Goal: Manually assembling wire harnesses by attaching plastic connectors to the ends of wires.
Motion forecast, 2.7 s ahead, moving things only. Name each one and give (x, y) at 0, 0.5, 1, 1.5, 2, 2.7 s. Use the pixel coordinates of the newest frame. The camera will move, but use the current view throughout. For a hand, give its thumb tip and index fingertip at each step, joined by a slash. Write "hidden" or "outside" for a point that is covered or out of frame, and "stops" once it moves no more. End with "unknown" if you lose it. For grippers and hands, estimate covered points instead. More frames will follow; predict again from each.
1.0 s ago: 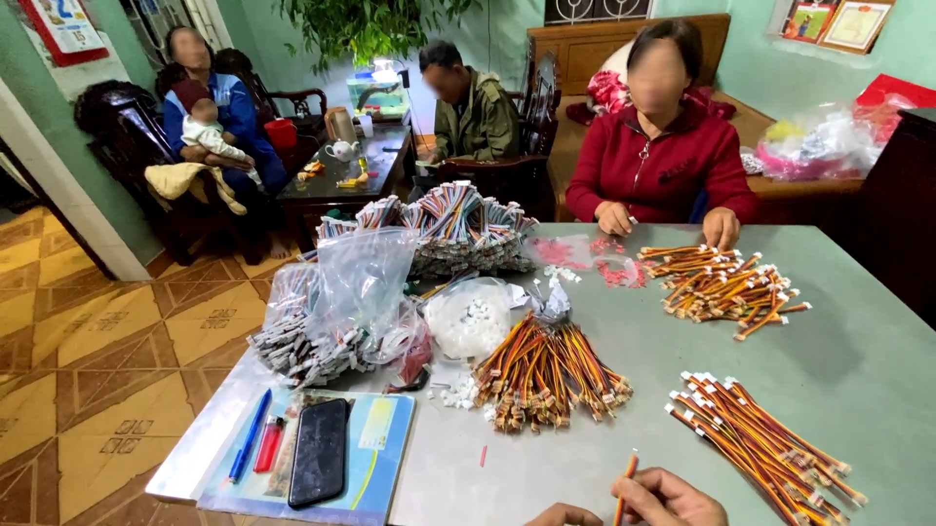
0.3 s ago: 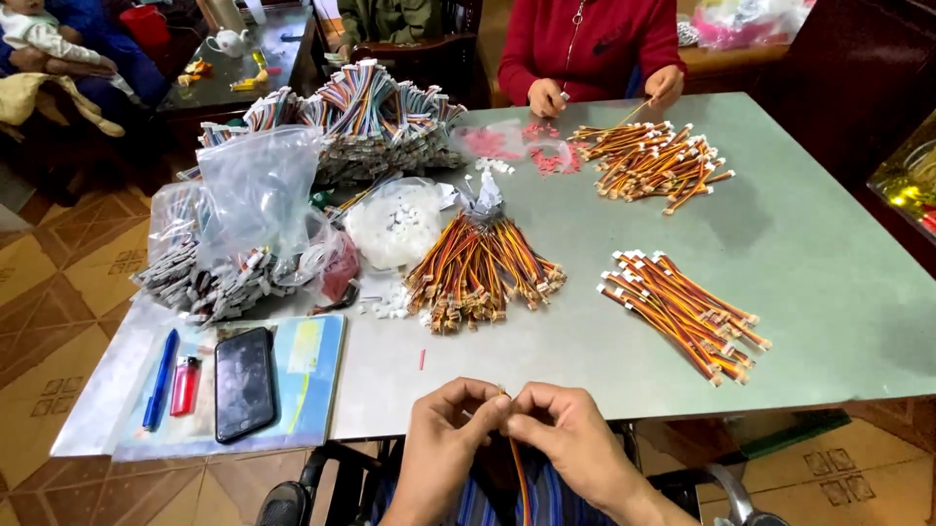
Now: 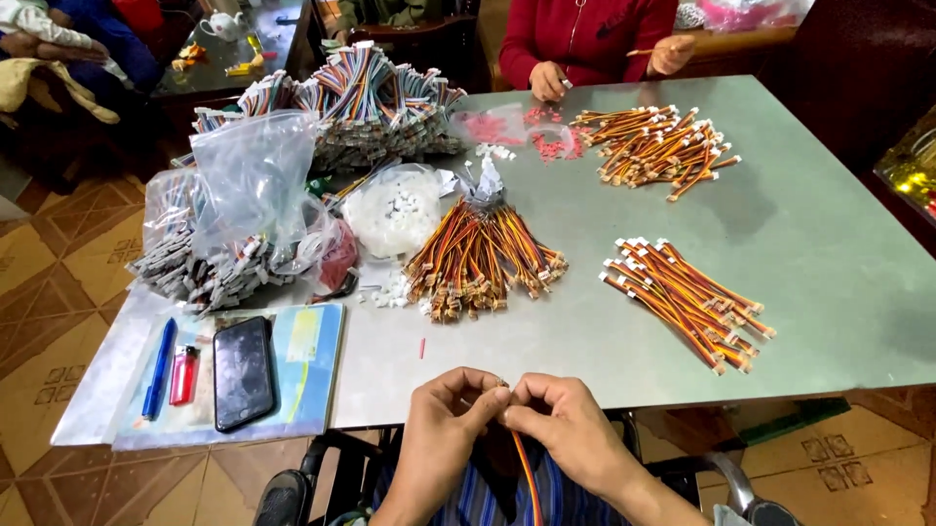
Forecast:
orange, red and brown wire harness: (525, 465) (535, 458) (533, 450) (570, 405) (563, 403) (560, 419)
left hand: (507, 391)/(507, 396) (493, 380)/(487, 396) (493, 376)/(485, 391) (381, 327)/(381, 313) (356, 301)/(356, 303) (487, 361)/(496, 362)
right hand: (505, 414)/(527, 428) (496, 404)/(503, 419) (499, 399)/(504, 412) (525, 369)/(530, 381) (523, 372)/(531, 385) (514, 382)/(516, 394)

